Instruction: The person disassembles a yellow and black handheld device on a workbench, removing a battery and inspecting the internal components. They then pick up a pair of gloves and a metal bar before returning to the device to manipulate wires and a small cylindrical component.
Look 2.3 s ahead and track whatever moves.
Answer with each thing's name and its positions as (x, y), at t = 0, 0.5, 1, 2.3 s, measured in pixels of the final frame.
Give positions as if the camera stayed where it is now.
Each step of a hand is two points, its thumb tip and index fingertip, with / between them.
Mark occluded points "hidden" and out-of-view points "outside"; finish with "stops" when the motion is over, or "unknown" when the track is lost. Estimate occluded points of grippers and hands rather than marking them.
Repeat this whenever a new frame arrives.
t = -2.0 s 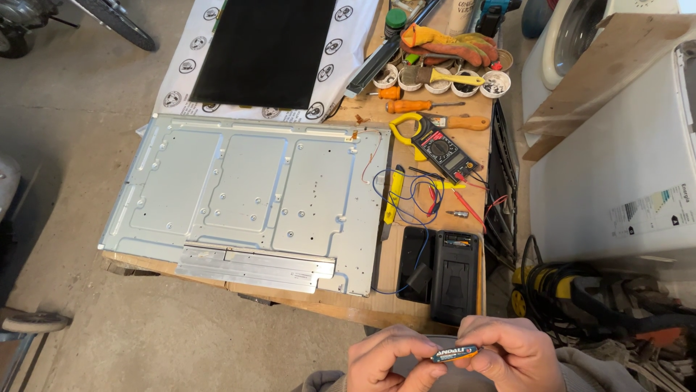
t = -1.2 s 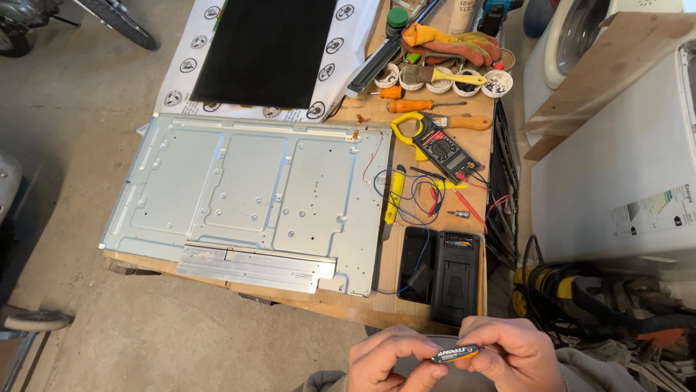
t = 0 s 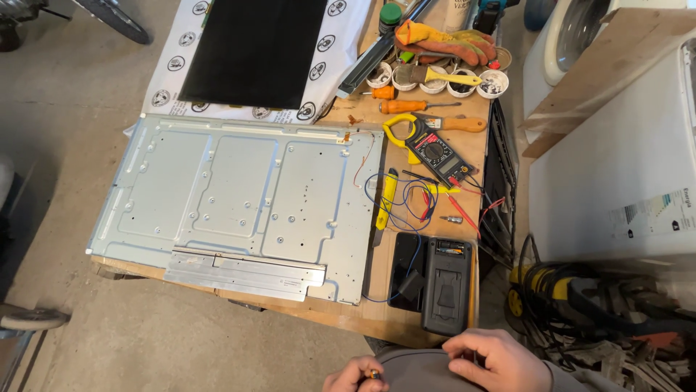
black and orange AA battery: (374, 373) (364, 367) (365, 362) (381, 303)
left hand: (382, 378)/(378, 372) (372, 366)/(365, 356) (376, 365)/(367, 354) (386, 309)/(384, 300)
right hand: (454, 366)/(446, 349) (458, 229)/(460, 225) (430, 228)/(415, 217) (438, 239)/(437, 228)

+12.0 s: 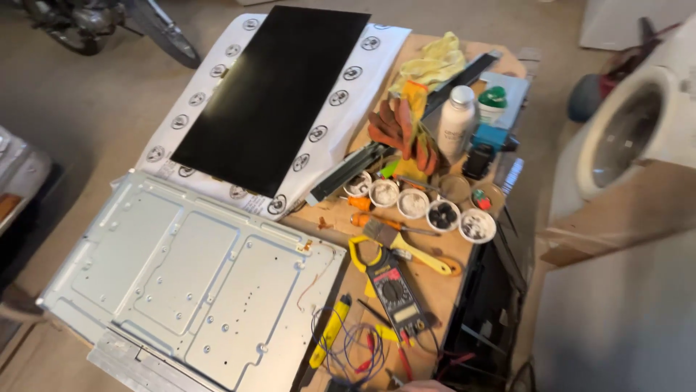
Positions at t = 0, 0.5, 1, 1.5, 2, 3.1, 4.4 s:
pair of orange and yellow work gloves: (406, 128) (406, 128) (406, 128) (406, 128) (406, 128) (386, 78) (361, 100)
green lighter: (390, 168) (390, 168) (390, 168) (390, 168) (390, 168) (390, 168) (359, 138)
long black metal bar: (411, 122) (411, 122) (412, 128) (406, 135) (406, 109) stops

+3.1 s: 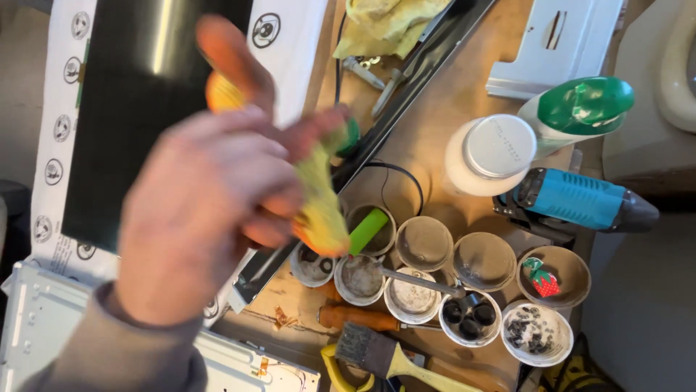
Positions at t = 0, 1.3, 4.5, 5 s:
pair of orange and yellow work gloves: (288, 147) (267, 139) stops
green lighter: (367, 231) (289, 240) (338, 337) (338, 337)
left hand: (293, 216)/(300, 181) (269, 282)/(248, 267) outside unknown
right hand: (382, 114)/(348, 80) (301, 113)/(306, 70) unknown

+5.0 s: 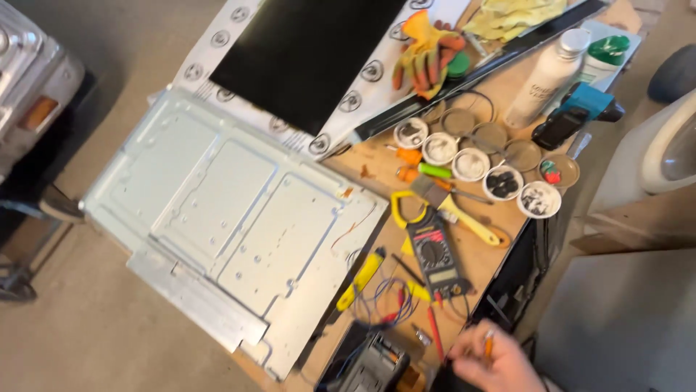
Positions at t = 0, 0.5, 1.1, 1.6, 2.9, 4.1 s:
black and orange AA battery: (488, 346) outside outside outside outside (389, 342)
black and yellow handheld device: (375, 368) (375, 368) (375, 368) (375, 368) (375, 368) (376, 382)
right hand: (460, 358)/(479, 347) outside outside outside outside (392, 348)/(386, 333)

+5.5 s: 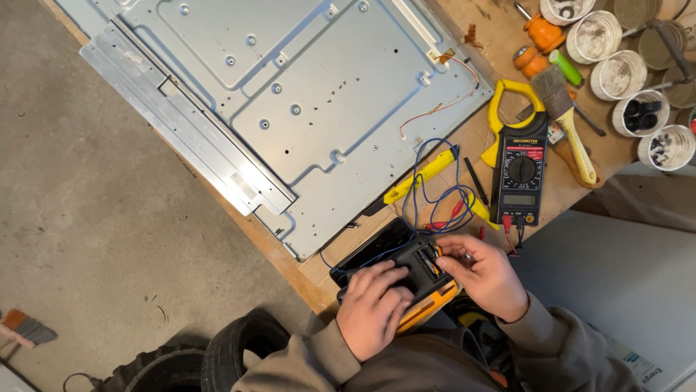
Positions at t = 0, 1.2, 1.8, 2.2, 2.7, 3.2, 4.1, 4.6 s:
black and orange AA battery: (439, 252) (472, 274) (474, 307) (435, 334) (404, 334) (407, 299) (425, 293) (430, 318)
black and yellow handheld device: (405, 279) (398, 291) (418, 306) stops
blue wire with red alligator clips: (436, 198) (436, 198) (436, 198) (436, 198) (431, 197) (442, 202) (447, 221) (452, 228)
thin metal pin: hidden hidden hidden (431, 319) (394, 313) (397, 281) (410, 274) (419, 294)
left hand: (404, 300)/(404, 292) (379, 310)/(380, 303) (396, 321)/(402, 312) (433, 349)/(434, 331) (399, 341)/(396, 327) (404, 308)/(400, 295) (419, 302)/(415, 287) (422, 323)/(420, 308)
right hand: (441, 262)/(438, 246) (473, 275)/(470, 261) (468, 314)/(473, 303) (434, 337)/(434, 324) (449, 246)/(439, 229) (455, 245)/(461, 234) (466, 286)/(460, 266) (465, 324)/(460, 307)

